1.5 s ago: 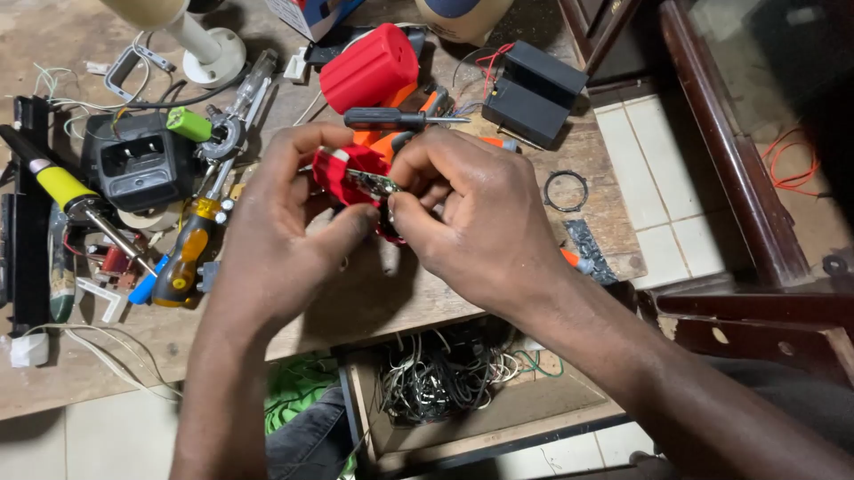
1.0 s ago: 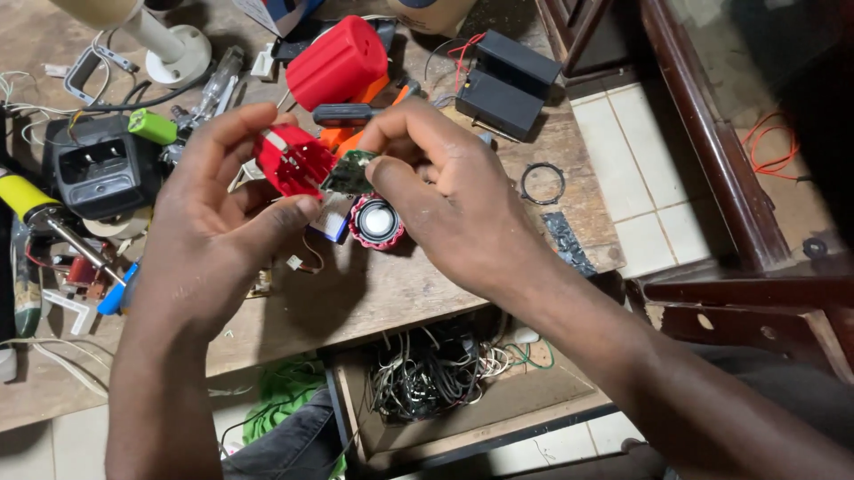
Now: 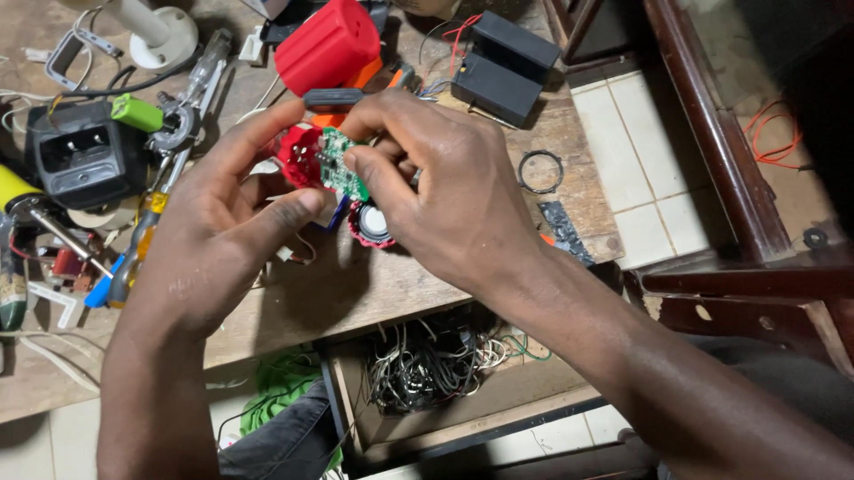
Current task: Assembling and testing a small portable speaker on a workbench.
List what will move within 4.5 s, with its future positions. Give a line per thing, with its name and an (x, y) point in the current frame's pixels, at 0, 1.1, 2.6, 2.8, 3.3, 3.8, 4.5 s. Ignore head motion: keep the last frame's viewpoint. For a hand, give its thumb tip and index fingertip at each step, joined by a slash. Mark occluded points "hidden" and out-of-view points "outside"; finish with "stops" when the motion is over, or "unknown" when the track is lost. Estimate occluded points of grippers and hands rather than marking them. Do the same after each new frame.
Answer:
red ribbed speaker housing half: (302, 156) (303, 158) (275, 159) (273, 165) (269, 182) (260, 190) (279, 187)
green circuit board: (342, 164) (340, 166) (348, 169) (345, 172) (337, 186) (333, 189) (330, 183)
left hand: (325, 197)/(308, 100) (322, 199)/(311, 104) (243, 167)/(240, 120) (238, 186)/(255, 110) (232, 195)/(267, 129) (231, 197)/(272, 134) (246, 199)/(287, 128)
right hand: (351, 150)/(347, 147) (360, 166)/(325, 129) (385, 156)/(343, 142) (386, 160)/(339, 147) (365, 170)/(331, 158) (368, 178)/(325, 152) (361, 173)/(327, 148)

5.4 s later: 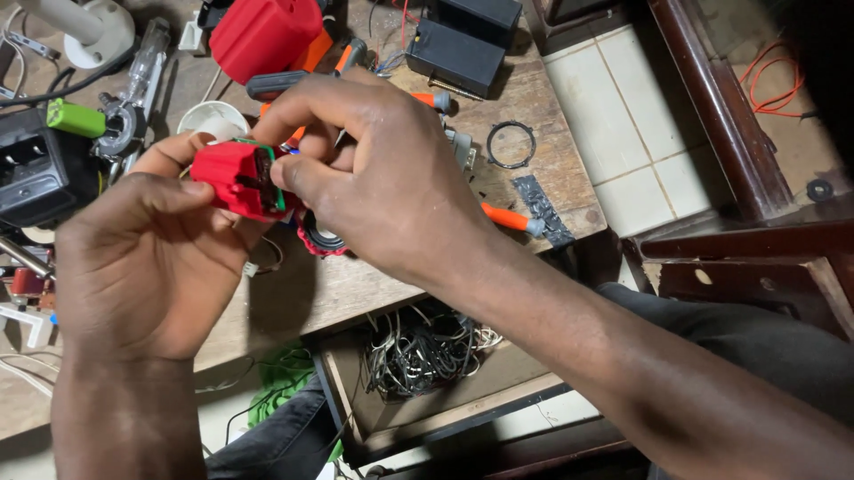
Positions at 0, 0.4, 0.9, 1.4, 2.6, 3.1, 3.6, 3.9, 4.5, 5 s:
red ribbed speaker housing half: (233, 179) (239, 168) (242, 174) (183, 148) (162, 140) (191, 168) (206, 168) (203, 165) (215, 166) (212, 167)
green circuit board: (268, 177) (273, 184) (275, 179) (189, 139) (169, 125) (190, 147) (193, 142) hidden hidden hidden
red speaker half with driver and black cap: (323, 233) (322, 240) (317, 250) (276, 230) (276, 194) (262, 164) (264, 138) (246, 135) (245, 129) (282, 134)
left hand: (194, 197)/(206, 150) (245, 198)/(222, 138) (284, 204)/(248, 144) (205, 176)/(184, 117) (191, 164)/(163, 80) (210, 173)/(159, 139) (203, 161)/(223, 113) (208, 153)/(230, 137) (204, 144)/(236, 135) (212, 144)/(226, 121)
right hand: (281, 168)/(260, 148) (286, 177)/(285, 160) (284, 179)/(287, 161) (267, 309)/(232, 123) (259, 202)/(254, 160) (244, 121)/(231, 109) (290, 199)/(257, 83) (263, 178)/(253, 84) (264, 148)/(258, 85) (320, 173)/(254, 71)

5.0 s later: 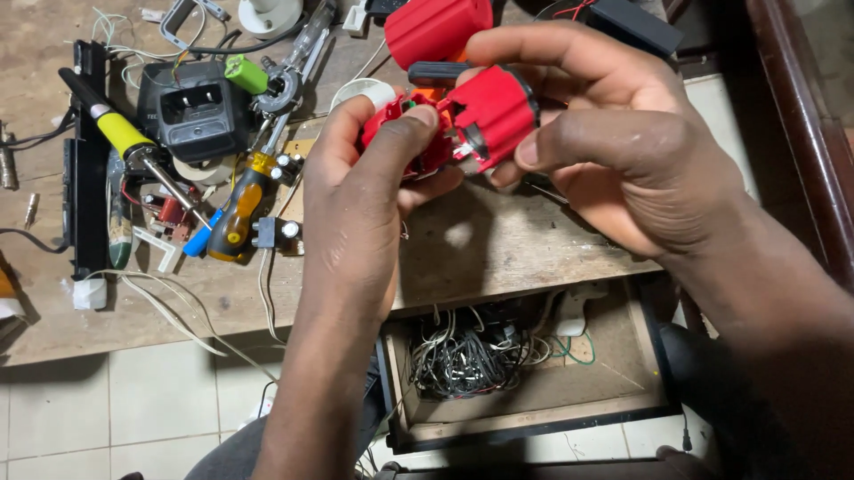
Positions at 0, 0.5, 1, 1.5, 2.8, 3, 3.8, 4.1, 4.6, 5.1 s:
red ribbed speaker housing half: (407, 136) (411, 133) (418, 155) (417, 136) (443, 140) (442, 143) (384, 130) (389, 133) (401, 137) (421, 150)
green circuit board: hidden (409, 111) (409, 114) (409, 117) (428, 118) (427, 119) (391, 110) (402, 113) (408, 131) (438, 143)
red speaker half with driver and black cap: (494, 116) (494, 107) (481, 91) (501, 127) (507, 193) (507, 190) (485, 147) (488, 127) (471, 105) (465, 99)
left hand: (426, 115)/(422, 98) (425, 127)/(424, 107) (422, 132)/(444, 126) (420, 140)/(419, 121) (441, 140)/(445, 91) (440, 140)/(446, 93) (407, 129)/(385, 74) (413, 133)/(394, 75) (360, 91)/(404, 98) (385, 80)/(449, 89)
right hand: (522, 156)/(472, 57) (535, 134)/(468, 63) (515, 103)/(464, 76) (540, 145)/(465, 70) (472, 172)/(434, 83) (465, 177)/(430, 85) (490, 201)/(462, 109) (503, 150)/(467, 88) (502, 121)/(464, 83) (477, 90)/(485, 68)

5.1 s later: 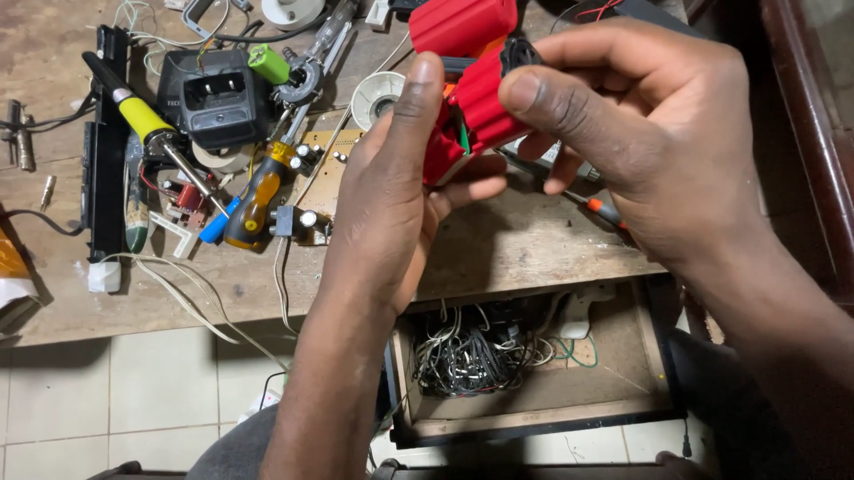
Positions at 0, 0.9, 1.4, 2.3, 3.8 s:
red ribbed speaker housing half: (447, 144) (455, 154) (450, 153) (444, 121) (450, 108)
red speaker half with driver and black cap: (495, 93) (493, 103) (486, 107) (509, 96) (519, 95)
left hand: (421, 71)/(476, 84) (431, 72)/(493, 108) (420, 73)/(501, 101) (418, 88)/(437, 44) (407, 68)/(435, 25)
right hand: (510, 85)/(515, 64) (494, 84)/(506, 78) (482, 101)/(501, 89) (529, 127)/(509, 43) (529, 151)/(525, 39)

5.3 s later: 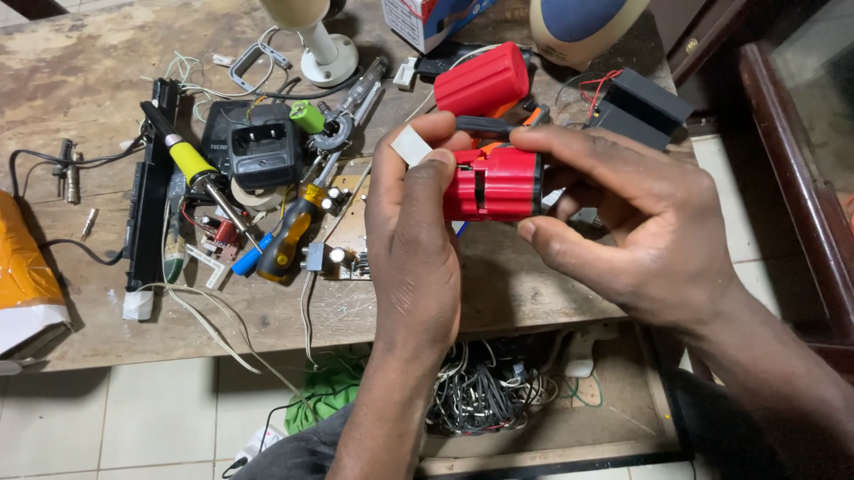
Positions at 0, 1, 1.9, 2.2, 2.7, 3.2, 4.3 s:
red ribbed speaker housing half: (460, 185) (473, 196) (474, 202) (474, 204) (487, 207) (489, 180) (470, 173)
red speaker half with driver and black cap: (512, 183) (524, 194) (540, 185) (527, 189) (528, 181) (552, 159) (554, 176)
left hand: (436, 159)/(450, 126) (452, 157)/(473, 132) (480, 140)/(493, 166) (467, 142)/(488, 167) (466, 150)/(491, 164) (479, 152)/(473, 107) (495, 181)/(498, 102)
right hand: (523, 223)/(518, 137) (537, 238)/(536, 153) (556, 184)/(543, 156) (542, 205)/(532, 159) (549, 172)/(528, 197) (580, 187)/(537, 104) (560, 231)/(563, 133)

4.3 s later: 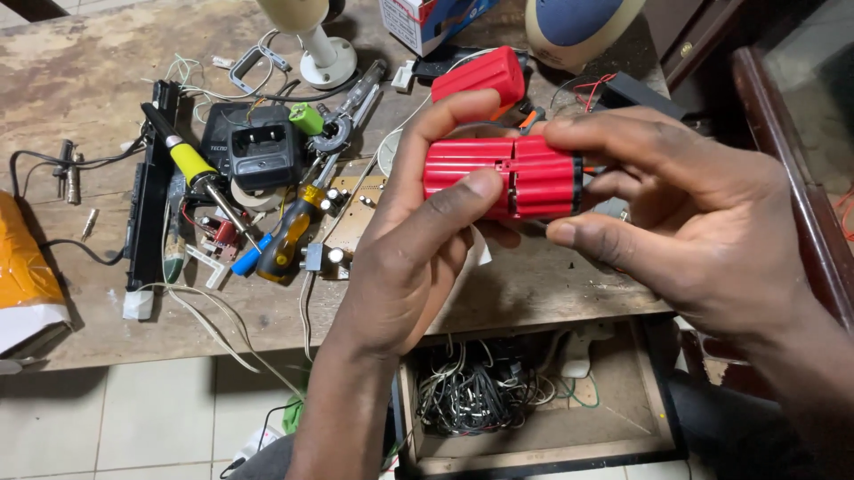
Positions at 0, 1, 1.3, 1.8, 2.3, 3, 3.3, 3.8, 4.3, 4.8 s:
red ribbed speaker housing half: (464, 173) (472, 184) (498, 182) (503, 175) (506, 178) (508, 191) (502, 197) (495, 196) (491, 189) (499, 184)
green circuit board: hidden hidden (512, 199) (518, 189) (521, 180) (523, 190) (515, 195) hidden hidden hidden
red speaker half with driver and black cap: (547, 176) (548, 179) (574, 160) (583, 157) (584, 156) (602, 155) (576, 174) (569, 175) (558, 168) (558, 160)
left hand: (488, 181)/(492, 104) (489, 167)/(501, 152) (528, 225)/(518, 141) (542, 210)/(523, 138) (541, 203)/(521, 143) (492, 203)/(524, 147) (497, 204)/(527, 157) (497, 202)/(523, 153) (494, 193)/(510, 150) (533, 252)/(511, 141)
right hand: (553, 230)/(555, 134) (555, 222)/(557, 122) (591, 186)/(575, 113) (608, 164)/(573, 110) (617, 154)/(572, 110) (634, 153)/(591, 106) (581, 180)/(582, 118) (561, 196)/(580, 122) (548, 198)/(566, 122) (555, 183)/(557, 111)

